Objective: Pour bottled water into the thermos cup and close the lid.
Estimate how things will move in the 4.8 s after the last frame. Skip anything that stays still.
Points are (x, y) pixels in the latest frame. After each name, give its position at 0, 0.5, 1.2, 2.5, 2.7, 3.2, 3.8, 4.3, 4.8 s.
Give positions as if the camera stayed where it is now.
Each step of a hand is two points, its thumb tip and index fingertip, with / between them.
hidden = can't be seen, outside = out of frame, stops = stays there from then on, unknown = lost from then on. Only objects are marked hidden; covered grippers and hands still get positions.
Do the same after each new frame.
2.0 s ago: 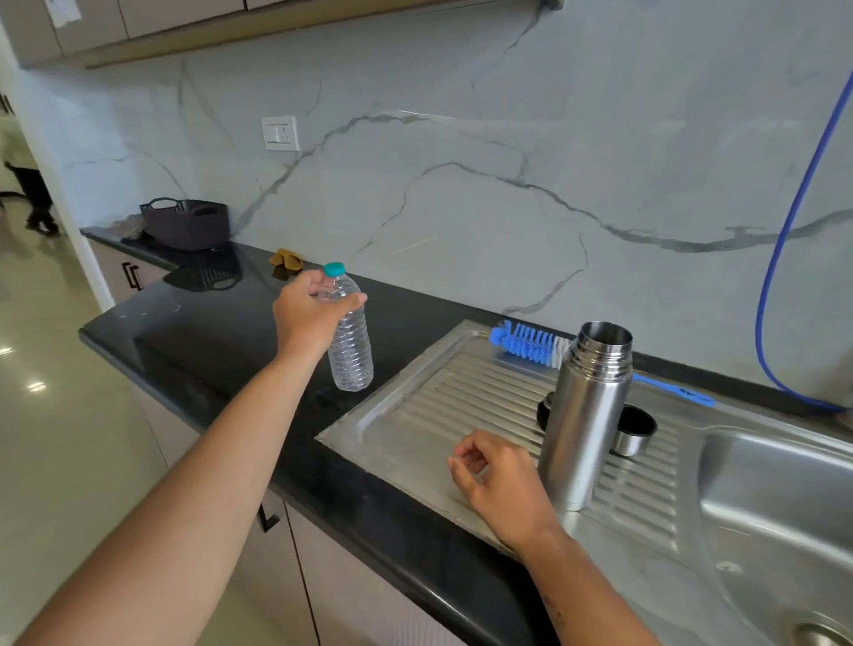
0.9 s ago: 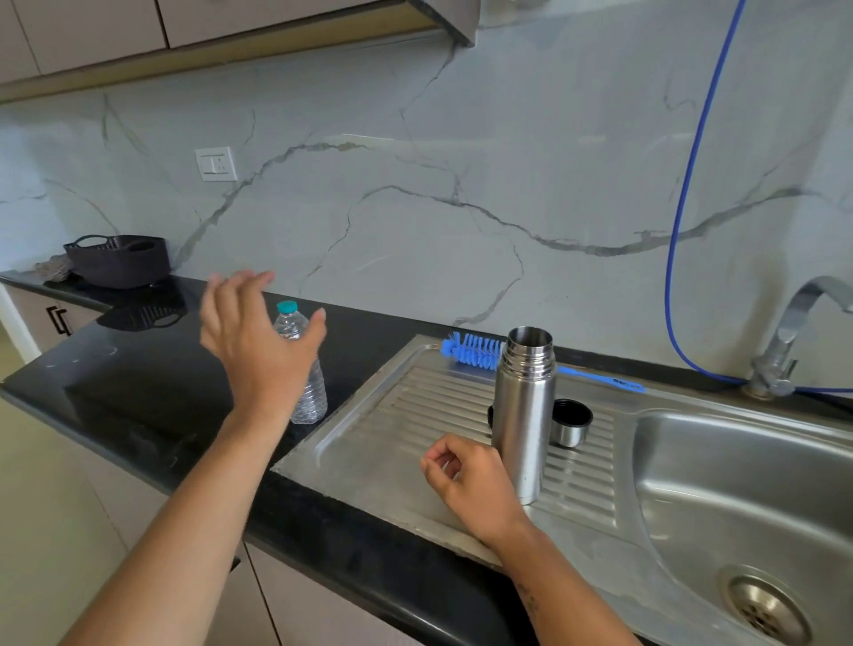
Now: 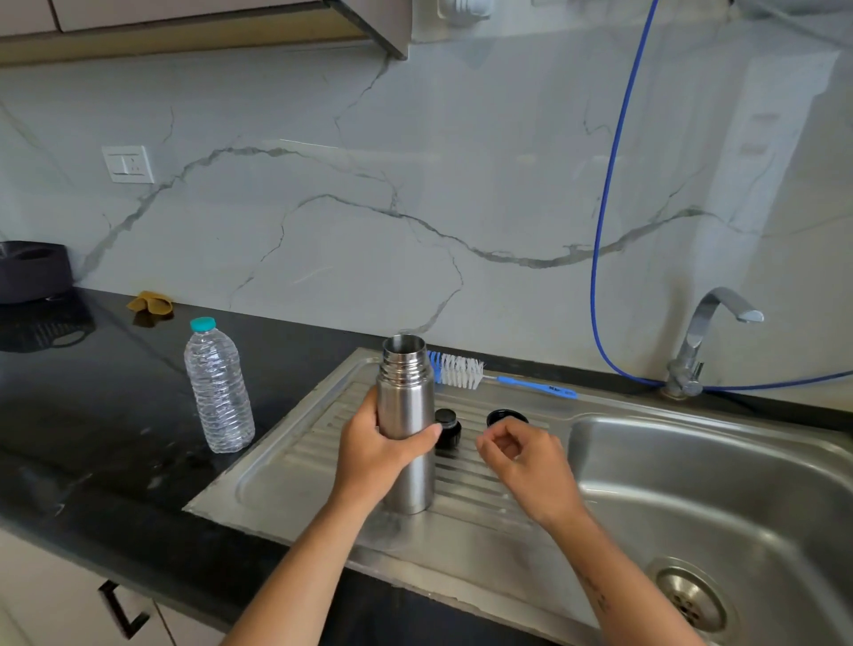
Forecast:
stainless steel thermos body: (407, 426) (380, 421) (383, 420) (380, 426) (382, 427) stops
black thermos stopper: (446, 429) (435, 430) (419, 300) (373, 339) (375, 342) (375, 340) (371, 339) (374, 339) (379, 340)
left hand: (438, 434)/(411, 399) (409, 431)/(382, 394) (414, 426)/(383, 385) (412, 424)/(385, 382) (412, 425)/(386, 384) (412, 425)/(386, 385) (411, 426)/(384, 385) (412, 427)/(387, 387) (412, 433)/(393, 394)
right hand: (478, 440)/(480, 448) (423, 443)/(427, 403) (397, 287)/(418, 283) (333, 358)/(377, 331) (354, 360)/(354, 321) (346, 355)/(361, 323) (330, 348)/(364, 327) (343, 349)/(349, 326) (342, 351)/(348, 334)

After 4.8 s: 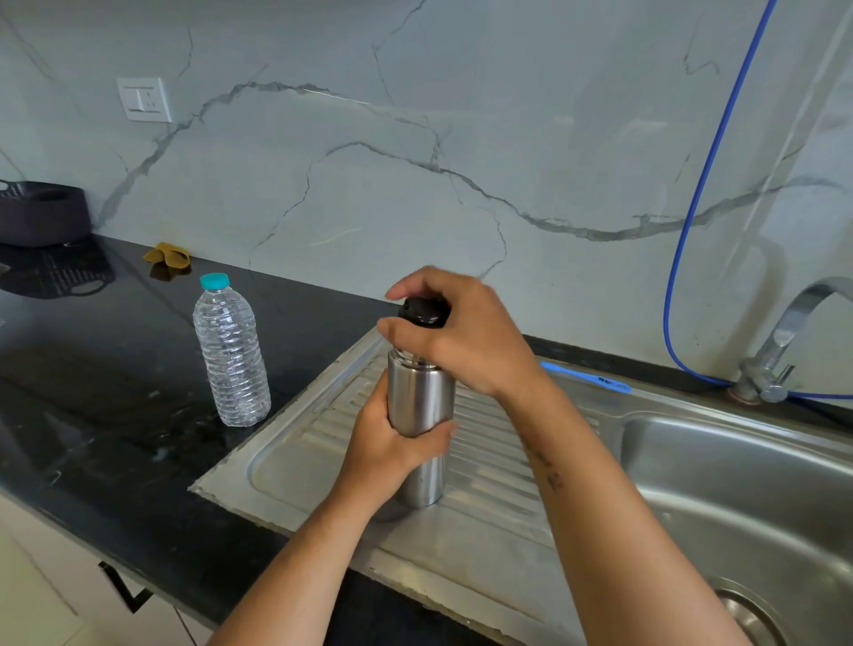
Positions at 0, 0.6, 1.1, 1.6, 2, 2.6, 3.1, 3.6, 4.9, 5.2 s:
stainless steel thermos body: (421, 418) (423, 419) (426, 425) (418, 432) (406, 427) (415, 423) stops
black thermos stopper: (424, 314) (428, 315) (426, 320) (409, 320) (397, 321) (417, 325) (417, 324) (418, 329) hidden hidden
steel thermos cup lid: (566, 424) (566, 424) (566, 424) (566, 424) (566, 424) (566, 424) (525, 349) (430, 277) (398, 305) (406, 310)
left hand: (455, 428)/(433, 379) (456, 431)/(436, 388) (458, 437)/(438, 394) (452, 435)/(430, 393) (454, 434)/(421, 400) (458, 423)/(423, 382) (459, 423)/(426, 383) (460, 421)/(423, 373) stops
right hand: (380, 325)/(388, 305) (386, 320)/(388, 314) (384, 336)/(382, 313) (362, 334)/(372, 318) (369, 317)/(382, 306) (508, 403)/(536, 396) (501, 334)/(516, 325) (396, 280)/(443, 249) (392, 349)/(407, 290) (390, 348)/(417, 289)

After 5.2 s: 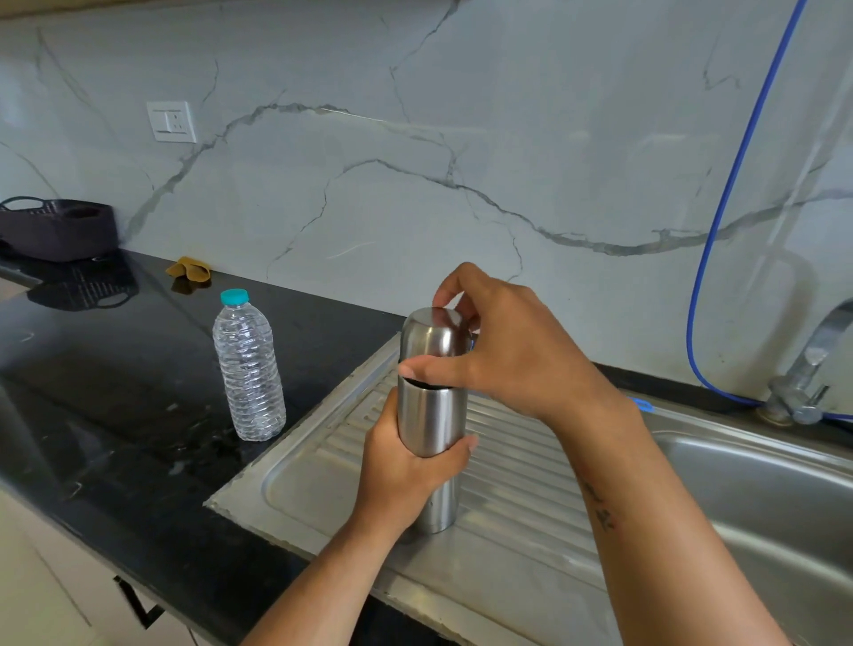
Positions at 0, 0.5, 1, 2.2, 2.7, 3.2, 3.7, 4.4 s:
steel thermos cup lid: (435, 342) (431, 343) (424, 342) (417, 380) (421, 382) (427, 380) (426, 382) (417, 389)
left hand: (475, 441)/(444, 394) (480, 442)/(447, 392) (483, 447)/(455, 397) (483, 451)/(453, 402) (484, 451)/(452, 400) stops
right hand: (407, 366)/(435, 306) (390, 351)/(431, 309) (405, 324)/(435, 317) (405, 356)/(453, 349) (412, 364)/(454, 349) (401, 353)/(460, 333) (401, 335)/(436, 346) (393, 324)/(435, 327)

